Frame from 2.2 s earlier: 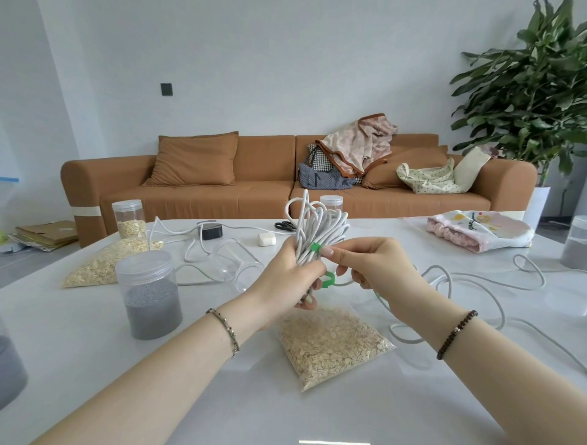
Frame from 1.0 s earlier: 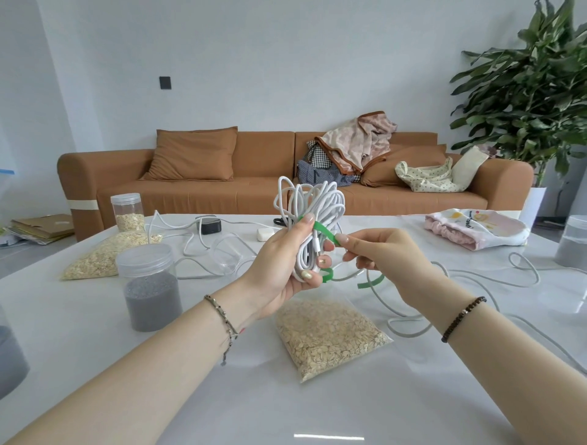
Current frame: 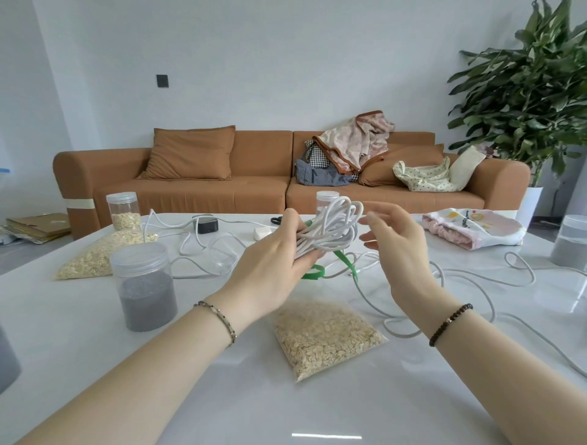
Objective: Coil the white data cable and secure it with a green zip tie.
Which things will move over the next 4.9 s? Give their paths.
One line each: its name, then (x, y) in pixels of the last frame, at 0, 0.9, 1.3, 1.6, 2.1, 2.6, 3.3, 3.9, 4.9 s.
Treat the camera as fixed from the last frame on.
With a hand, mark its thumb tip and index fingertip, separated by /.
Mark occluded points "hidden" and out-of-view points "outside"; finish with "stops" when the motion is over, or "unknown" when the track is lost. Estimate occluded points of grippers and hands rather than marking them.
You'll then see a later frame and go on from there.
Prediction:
thick white data cable: (323, 233) (305, 235) (299, 237) (297, 234) (301, 238) (307, 235) (308, 235) stops
green tie strip: (342, 257) (317, 228) (291, 243) (289, 243) (299, 245) (304, 239) (305, 237) (301, 237) (312, 236)
left hand: (322, 246)/(300, 239) (295, 252)/(283, 234) (292, 247)/(272, 228) (290, 244)/(269, 236) (308, 249)/(295, 254) (306, 245)/(315, 248) (308, 246)/(319, 249) (320, 250)/(331, 252) (300, 223)/(319, 236)
right hand: (372, 214)/(364, 207) (319, 224)/(331, 240) (299, 261)/(305, 277) (300, 257)/(299, 271) (320, 249)/(320, 262) (325, 245)/(327, 257) (323, 248)/(328, 256) (319, 247)/(330, 256) (326, 241)/(337, 249)

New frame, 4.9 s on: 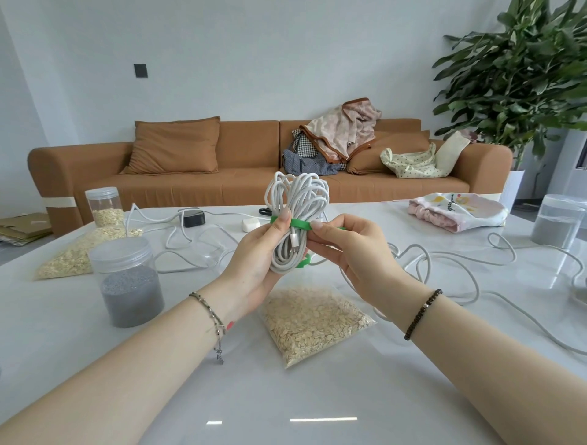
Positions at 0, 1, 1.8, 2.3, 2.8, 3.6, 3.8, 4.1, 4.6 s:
thick white data cable: (295, 218) (291, 220) (295, 214) (293, 211) (300, 212) (304, 226) (309, 222) (305, 216) (302, 220)
green tie strip: (298, 224) (285, 225) (301, 217) (300, 215) (302, 218) (297, 227) (306, 223) (305, 218) (303, 224)
left hand: (286, 211)/(306, 223) (305, 223)/(306, 223) (289, 207)/(311, 217) (290, 204)/(309, 217) (297, 208)/(308, 214) (291, 211)/(322, 227) (300, 216)/(326, 226) (291, 211)/(319, 224) (297, 216)/(319, 225)
right hand: (313, 228)/(324, 236) (312, 226)/(319, 236) (318, 219)/(322, 227) (318, 216)/(324, 224) (318, 218)/(326, 229) (304, 223)/(315, 235) (307, 220)/(320, 234) (316, 216)/(321, 230) (310, 221)/(319, 232)

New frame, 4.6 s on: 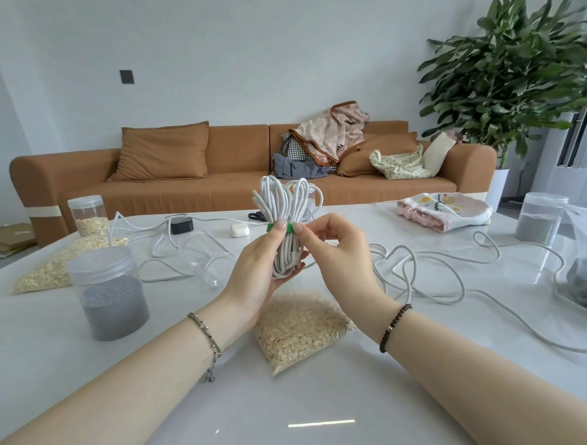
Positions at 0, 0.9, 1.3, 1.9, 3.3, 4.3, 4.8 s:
green tie strip: (289, 228) (304, 230) (296, 232) (303, 235) (276, 231) (283, 234) (295, 235)
left hand: (283, 221)/(305, 230) (289, 227)/(304, 233) (285, 229)/(298, 229) (282, 235)/(299, 236) (287, 224)/(296, 234) (280, 230)/(291, 244) (286, 221)/(295, 234)
right hand: (296, 226)/(305, 237) (292, 230)/(304, 235) (295, 226)/(301, 230) (292, 233)/(304, 253) (295, 240)/(291, 247) (295, 242)/(287, 248) (289, 243)/(287, 249)

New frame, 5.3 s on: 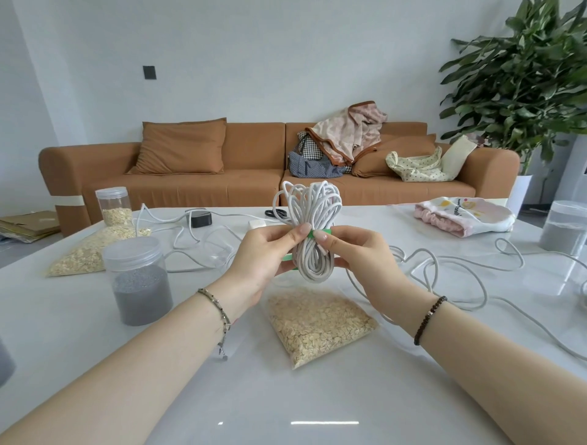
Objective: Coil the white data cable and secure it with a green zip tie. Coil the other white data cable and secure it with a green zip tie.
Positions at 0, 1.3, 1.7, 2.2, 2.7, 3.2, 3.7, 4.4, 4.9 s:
thick white data cable: (313, 228) (183, 321) (174, 321) (149, 300) (130, 315) stops
green tie strip: (316, 233) (181, 322) (162, 328) (147, 321) (137, 310) stops
thin white data cable: (430, 273) (430, 273) (430, 273) (430, 273) (430, 273) (400, 273) (415, 266) (412, 255) (417, 257)
left hand: (308, 224)/(314, 232) (186, 289)/(177, 335) (174, 309)/(143, 348) (146, 293)/(119, 291) (313, 227)/(325, 228) (299, 235)/(317, 224) (305, 243)/(319, 227) (344, 238)/(318, 198) (325, 229)/(328, 218)
right hand: (315, 233)/(313, 240) (188, 318)/(203, 347) (173, 353)/(186, 358) (190, 332)/(182, 330) (347, 231)/(340, 241) (390, 240)/(367, 246) (415, 207)/(410, 209) (366, 171)/(346, 180) (378, 196)/(367, 199)

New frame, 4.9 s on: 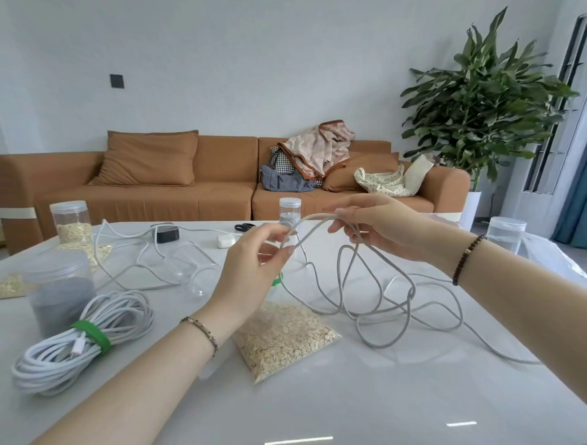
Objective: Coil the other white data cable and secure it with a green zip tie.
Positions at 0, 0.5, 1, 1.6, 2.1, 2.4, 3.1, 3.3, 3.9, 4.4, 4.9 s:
thin white data cable: (362, 273) (369, 262) (358, 252) (287, 247) (247, 253) (228, 254) (243, 262) (259, 274) (275, 266) (291, 269) (233, 247)
left hand: (289, 245)/(292, 235) (259, 255)/(264, 226) (290, 189)/(298, 203) (210, 199)/(230, 211) (253, 222)/(253, 224) (225, 224)/(227, 228) (252, 239)/(260, 248) (267, 249)/(275, 262) (271, 251)/(282, 266) (297, 250)/(273, 273) (211, 205)/(219, 240)
right hand: (338, 214)/(328, 217) (366, 137)/(355, 137) (290, 162)/(295, 158) (272, 213)/(273, 221) (269, 267)/(265, 268) (268, 275)/(258, 271) (282, 272)/(283, 274) (282, 277)/(291, 274) (296, 248)/(310, 258) (301, 241)/(324, 252) (312, 246)/(311, 252)

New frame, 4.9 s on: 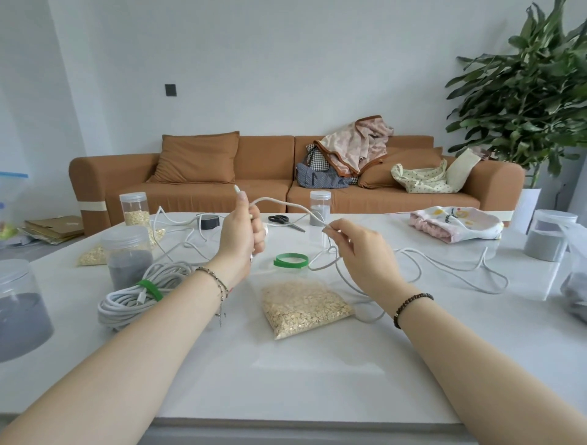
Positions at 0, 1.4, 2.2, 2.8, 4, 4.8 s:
thin white data cable: (255, 216) (254, 219) (272, 240) (286, 252) (250, 221) (302, 239)
left hand: (243, 190)/(249, 219) (252, 206)/(262, 215) (272, 216)/(278, 224) (298, 234)/(304, 247) (254, 212)/(258, 220) (301, 214)/(313, 258)
right hand: (332, 228)/(331, 235) (306, 253)/(306, 253) (303, 259)/(315, 267) (308, 248)/(305, 254) (327, 228)/(328, 237) (335, 225)/(337, 236)

